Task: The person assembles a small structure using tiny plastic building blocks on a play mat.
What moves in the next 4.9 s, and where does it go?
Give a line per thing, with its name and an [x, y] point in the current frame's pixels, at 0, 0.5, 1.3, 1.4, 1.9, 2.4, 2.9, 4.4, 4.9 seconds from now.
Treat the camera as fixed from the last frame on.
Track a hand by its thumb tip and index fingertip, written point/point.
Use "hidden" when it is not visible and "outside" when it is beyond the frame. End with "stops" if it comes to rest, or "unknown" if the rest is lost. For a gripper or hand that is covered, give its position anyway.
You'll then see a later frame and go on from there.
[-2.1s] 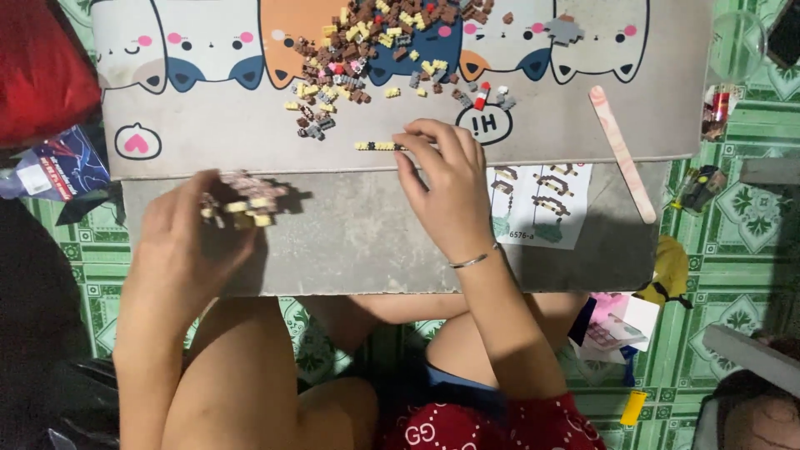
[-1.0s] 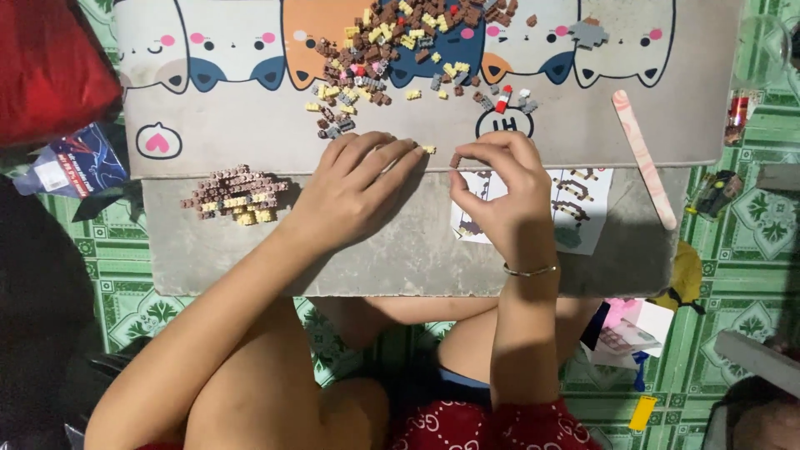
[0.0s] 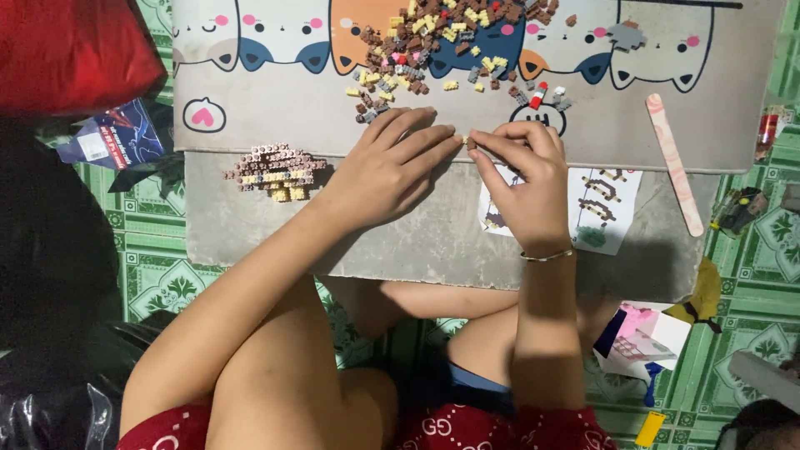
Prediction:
yellow and black block strip: [458, 139] [457, 138] [452, 139] hidden hidden hidden [453, 135] [439, 117] [439, 113]
small brown brick: [471, 143] [469, 144] [461, 144] [462, 146] [454, 162] [452, 170] hidden hidden hidden
small brown brick: hidden hidden hidden hidden hidden hidden [456, 166] [445, 151] [442, 148]
left hand: [432, 161]/[461, 135] [432, 163]/[460, 136] [429, 164]/[454, 139] [430, 165]/[453, 138] [429, 173]/[446, 143] [438, 166]/[450, 149] [448, 174]/[457, 143] [430, 156]/[432, 149] [431, 154]/[432, 150]
right hand: [471, 152]/[473, 136] [473, 150]/[474, 136] [470, 154]/[467, 143] [471, 127]/[466, 115] [456, 47]/[452, 42] [462, 104]/[462, 99] [466, 172]/[464, 170] [453, 153]/[448, 150] [453, 153]/[447, 152]

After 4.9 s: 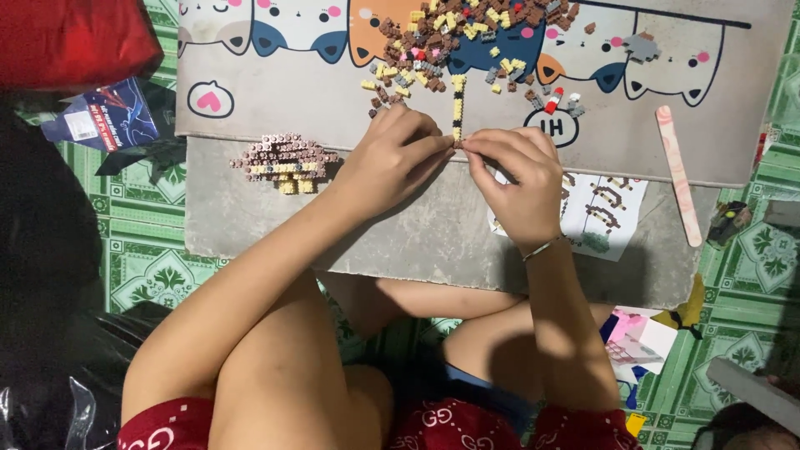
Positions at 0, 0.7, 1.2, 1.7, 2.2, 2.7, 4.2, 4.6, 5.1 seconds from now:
yellow and black block strip: [458, 108] [459, 108] [445, 124] [439, 138] [441, 164] [445, 176] [452, 167] [447, 182] [446, 187]
small brown brick: [460, 144] [460, 144] [463, 155] [450, 157] [451, 181] [449, 195] [423, 184] hidden hidden
small brown brick: hidden hidden hidden hidden hidden hidden [495, 141] [485, 168] [477, 183]
left hand: [447, 149]/[449, 144] [447, 149]/[449, 144] [445, 166]/[443, 158] [452, 167]/[443, 113] [451, 182]/[442, 142] [447, 194]/[450, 151] [449, 201]/[450, 157] [448, 190]/[441, 180] [448, 195]/[440, 186]
right hand: [470, 149]/[465, 147] [473, 148]/[466, 147] [457, 88]/[451, 80] [457, 67]/[453, 46] [398, 67]/[398, 52] [374, 57]/[377, 49] [497, 152]/[497, 134] [489, 178]/[488, 163] [481, 194]/[483, 179]

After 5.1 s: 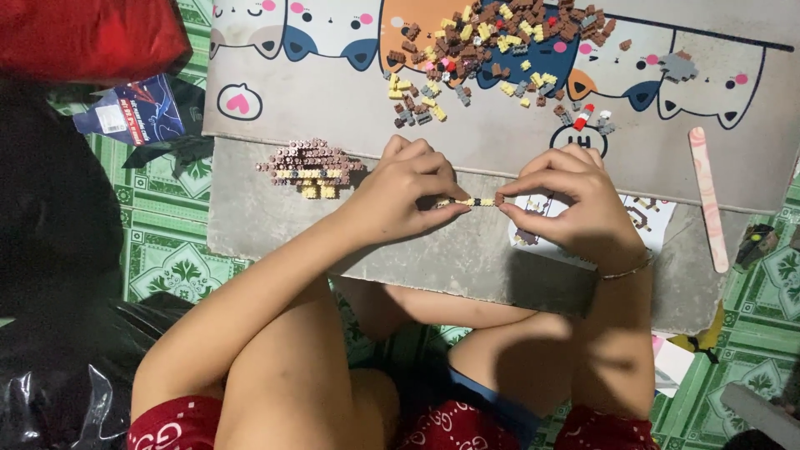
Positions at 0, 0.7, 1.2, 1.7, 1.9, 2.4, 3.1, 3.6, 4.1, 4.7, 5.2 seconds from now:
yellow and black block strip: [468, 201] [467, 203] [463, 206] [457, 205] [458, 207] [458, 217] [463, 224] [463, 224] [466, 223] [468, 223] [479, 223]
small brown brick: hidden hidden hidden hidden [442, 239] [442, 246] [453, 253] [457, 253] [460, 252] [468, 253] [500, 243]
small brown brick: [499, 199] [499, 200] [492, 200] [481, 186] hidden hidden hidden hidden hidden hidden hidden
small brown brick: hidden hidden hidden hidden hidden [502, 203] [481, 196] [481, 194] [482, 194] [482, 194] [463, 195]
left hand: [469, 210]/[462, 200] [467, 212]/[461, 205] [461, 213]/[454, 204] [461, 217]/[466, 192] [462, 215]/[470, 189] [457, 209]/[475, 185] [472, 220]/[473, 190] [473, 226]/[470, 189] [472, 224]/[471, 190] [475, 224]/[467, 188] [455, 222]/[467, 180]
right hand: [502, 210]/[505, 195] [498, 213]/[503, 199] [508, 160]/[510, 143] [431, 73]/[429, 67] [431, 71]/[428, 68] [513, 203]/[510, 193] [489, 198]/[489, 193] [486, 198]/[486, 195] [488, 198]/[484, 198] [513, 231]/[512, 209] [530, 234]/[514, 215]

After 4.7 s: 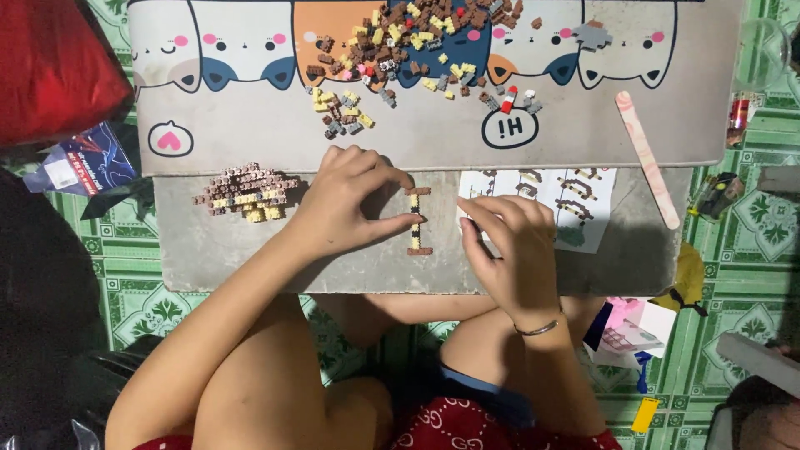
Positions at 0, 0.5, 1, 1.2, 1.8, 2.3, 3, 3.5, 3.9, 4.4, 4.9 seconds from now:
yellow and black block strip: [415, 221] [424, 220] [411, 229] [427, 216] [432, 211] [434, 211] [433, 220] stops
small brown brick: [420, 251] [448, 236] [443, 231] [459, 214] [463, 206] [466, 209] hidden hidden hidden hidden hidden
small brown brick: [424, 191] [404, 195] [383, 214] [397, 207] [403, 204] [406, 205] [406, 214] [405, 212] [404, 215] hidden hidden
small brown brick: hidden hidden hidden hidden hidden hidden hidden [434, 199] [417, 207] [410, 208] [409, 209]
left hand: [422, 221]/[408, 188] [401, 222]/[405, 180] [378, 237]/[385, 206] [395, 229]/[399, 197] [398, 223]/[404, 196] [397, 224]/[407, 196] [405, 235]/[405, 205] [403, 237]/[402, 203] [402, 235]/[398, 206] stops
right hand: [462, 222]/[455, 201] [481, 222]/[460, 206] [493, 219]/[472, 205] [500, 206]/[482, 189] [473, 35]/[474, 16] [459, 38]/[461, 15] [443, 208]/[432, 198] [439, 209]/[433, 199] [423, 214]/[417, 201] [417, 215]/[413, 203] [416, 216]/[414, 206]

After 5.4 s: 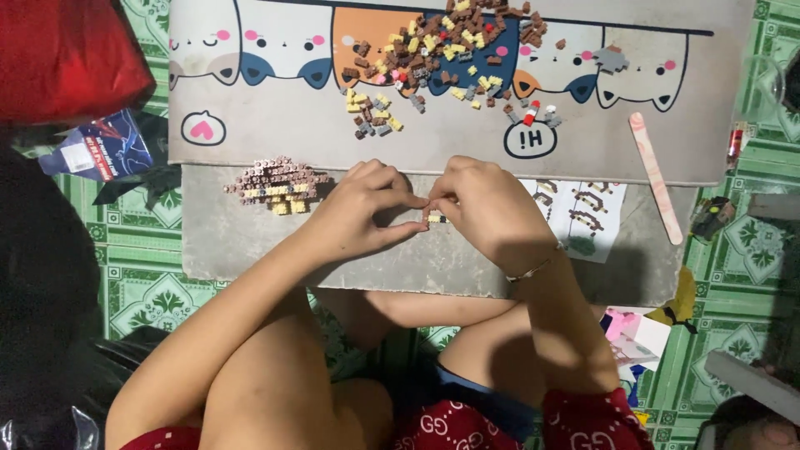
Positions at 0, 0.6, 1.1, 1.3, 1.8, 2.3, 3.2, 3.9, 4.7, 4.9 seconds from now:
yellow and black block strip: [441, 217] [454, 217] [451, 219] [449, 220] [450, 222] [446, 221] [443, 225] [438, 222] [416, 227] [427, 235]
small brown brick: hidden [484, 217] hidden hidden hidden hidden hidden hidden [436, 247] [442, 248]
small brown brick: hidden hidden hidden hidden [456, 195] [439, 199] [434, 205] [430, 203] hidden hidden
left hand: [422, 230]/[420, 208] [416, 226]/[425, 204] [419, 228]/[421, 204] [420, 230]/[421, 204] [420, 232]/[420, 206] [421, 235]/[420, 200] [422, 236]/[421, 201] [423, 235]/[421, 207] [396, 221]/[421, 194] [423, 246]/[437, 218]
right hand: [442, 205]/[440, 211] [513, 60]/[511, 45] [450, 132]/[444, 117] [452, 188]/[448, 174] [459, 207]/[450, 186] [446, 205]/[440, 193] [438, 208]/[436, 198] [436, 208]/[435, 205] [408, 81]/[411, 78] [419, 81]/[420, 78]

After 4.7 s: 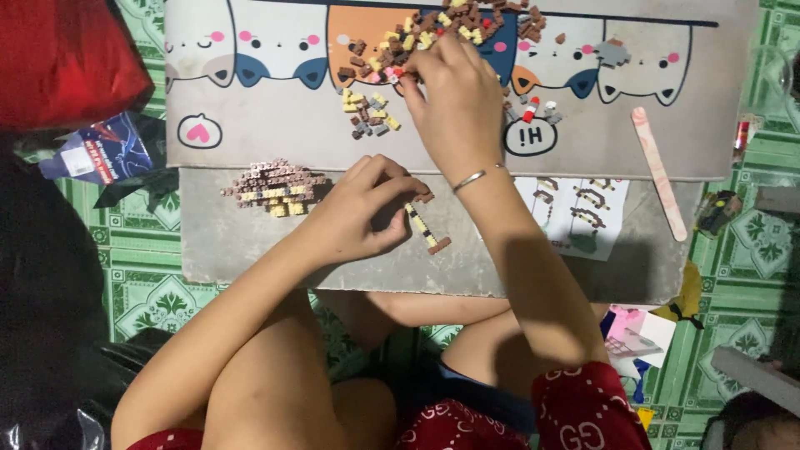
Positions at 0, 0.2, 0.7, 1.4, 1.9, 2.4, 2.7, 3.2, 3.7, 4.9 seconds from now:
yellow and black block strip: [420, 225] [431, 233] [439, 256] [433, 225] [438, 217] stops
small brown brick: [440, 245] [447, 246] [458, 270] hidden hidden hidden hidden [415, 230] stops
small brown brick: [425, 196] hidden hidden hidden [465, 206] [467, 206] [468, 207] [466, 209] [465, 212] hidden
small brown brick: hidden hidden hidden [473, 225] [473, 226] [473, 227] [475, 244] [452, 250] [440, 244] [419, 235]
left hand: [399, 219]/[424, 191] [427, 243]/[440, 215] [462, 281]/[455, 232] [435, 251]/[433, 242] [417, 247]/[421, 243] [420, 245]/[418, 230] [419, 241]/[416, 227] [415, 242]/[415, 214] stops
right hand: [410, 76]/[413, 73] [422, 75]/[423, 72] [475, 205]/[472, 196] [480, 259]/[472, 239] [487, 252]/[479, 235] [476, 237]/[472, 218] [475, 252]/[473, 240] [459, 264]/[452, 247] [445, 254]/[438, 238] [428, 240]/[422, 228]

